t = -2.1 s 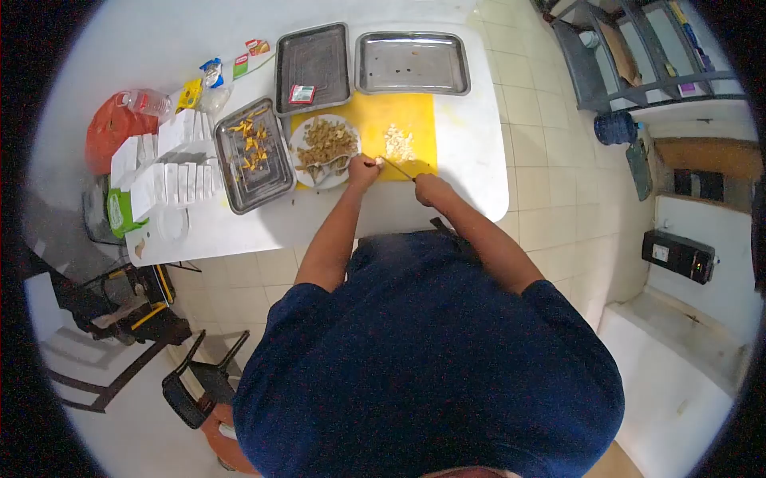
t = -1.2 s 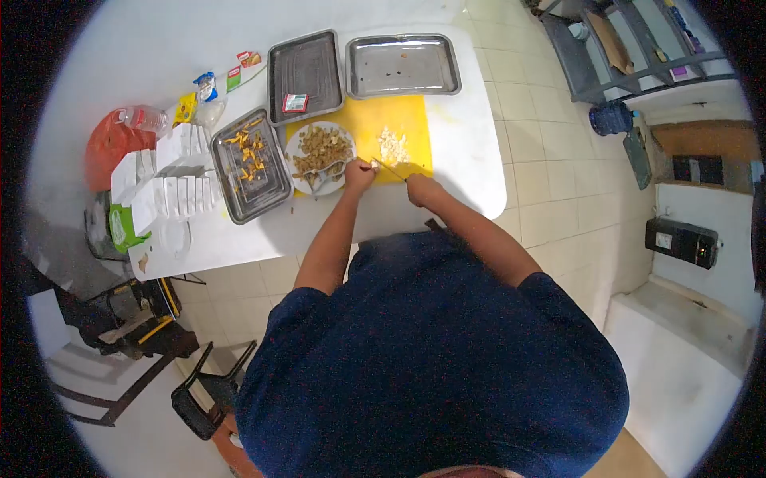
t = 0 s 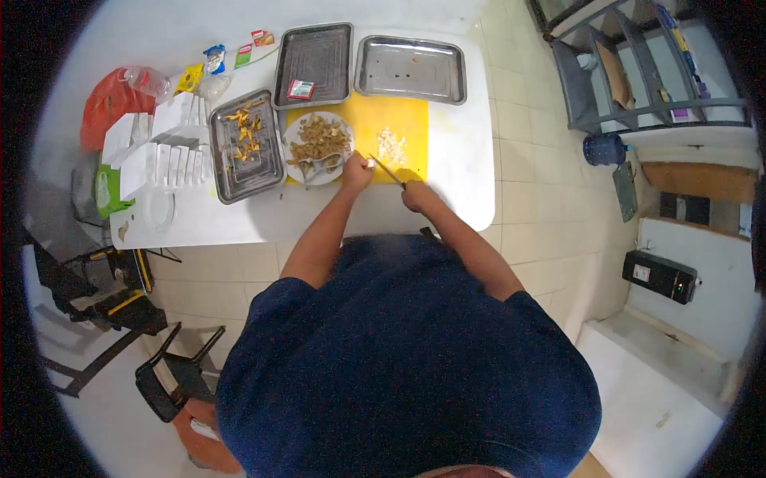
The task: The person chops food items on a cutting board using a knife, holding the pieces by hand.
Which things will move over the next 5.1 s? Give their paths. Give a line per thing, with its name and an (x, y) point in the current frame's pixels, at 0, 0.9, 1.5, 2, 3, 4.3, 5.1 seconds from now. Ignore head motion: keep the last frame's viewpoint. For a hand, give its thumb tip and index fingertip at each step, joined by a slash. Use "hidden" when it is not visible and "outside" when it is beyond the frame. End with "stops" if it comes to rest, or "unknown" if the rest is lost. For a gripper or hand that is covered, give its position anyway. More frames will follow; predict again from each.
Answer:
left hand: (372, 169)/(365, 167) (370, 166)/(368, 162) (373, 168)/(370, 168) (372, 169)/(368, 169) (370, 168)/(368, 168) (362, 178)/(368, 165) (356, 184)/(363, 163)
right hand: (407, 193)/(409, 193) (409, 198)/(414, 198) (407, 195)/(409, 194) (405, 196)/(406, 194) (405, 196)/(406, 194) (404, 187)/(410, 185) (390, 194)/(399, 193)

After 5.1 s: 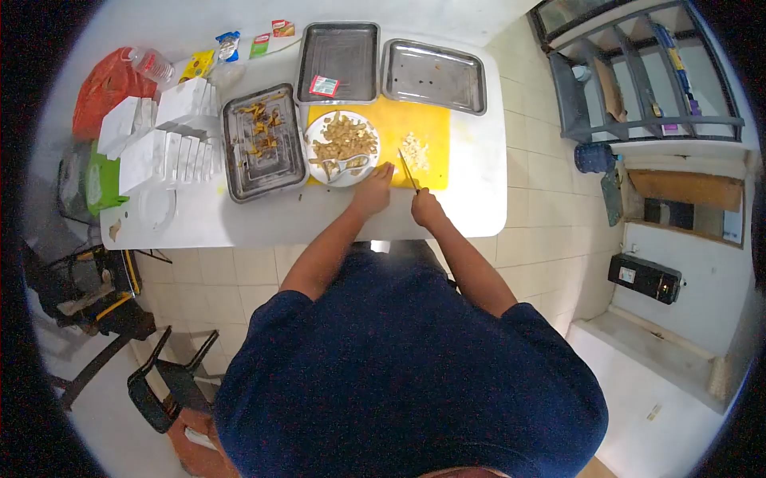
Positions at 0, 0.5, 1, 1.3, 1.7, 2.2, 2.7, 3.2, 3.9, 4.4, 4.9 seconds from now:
kitchen knife with dark handle: (412, 178) (414, 173) (422, 169) (430, 172) (433, 182) (437, 184) (438, 188) (440, 184) (440, 186) (433, 183) (430, 183)
left hand: (384, 188)/(391, 167) (386, 187)/(391, 166) (392, 188)/(392, 168) (397, 178)/(394, 170) (395, 174)/(393, 173) (397, 169)/(394, 170) (400, 163)/(395, 163) (403, 171)/(391, 165) stops
right hand: (416, 198)/(423, 198) (419, 190)/(424, 193) (433, 188)/(435, 195) (438, 190)/(443, 195) (441, 200)/(444, 198) (448, 198)/(447, 194) (451, 204)/(449, 198) (452, 201)/(451, 197) (451, 205)/(451, 200) (444, 200)/(445, 196) (442, 203)/(441, 195)

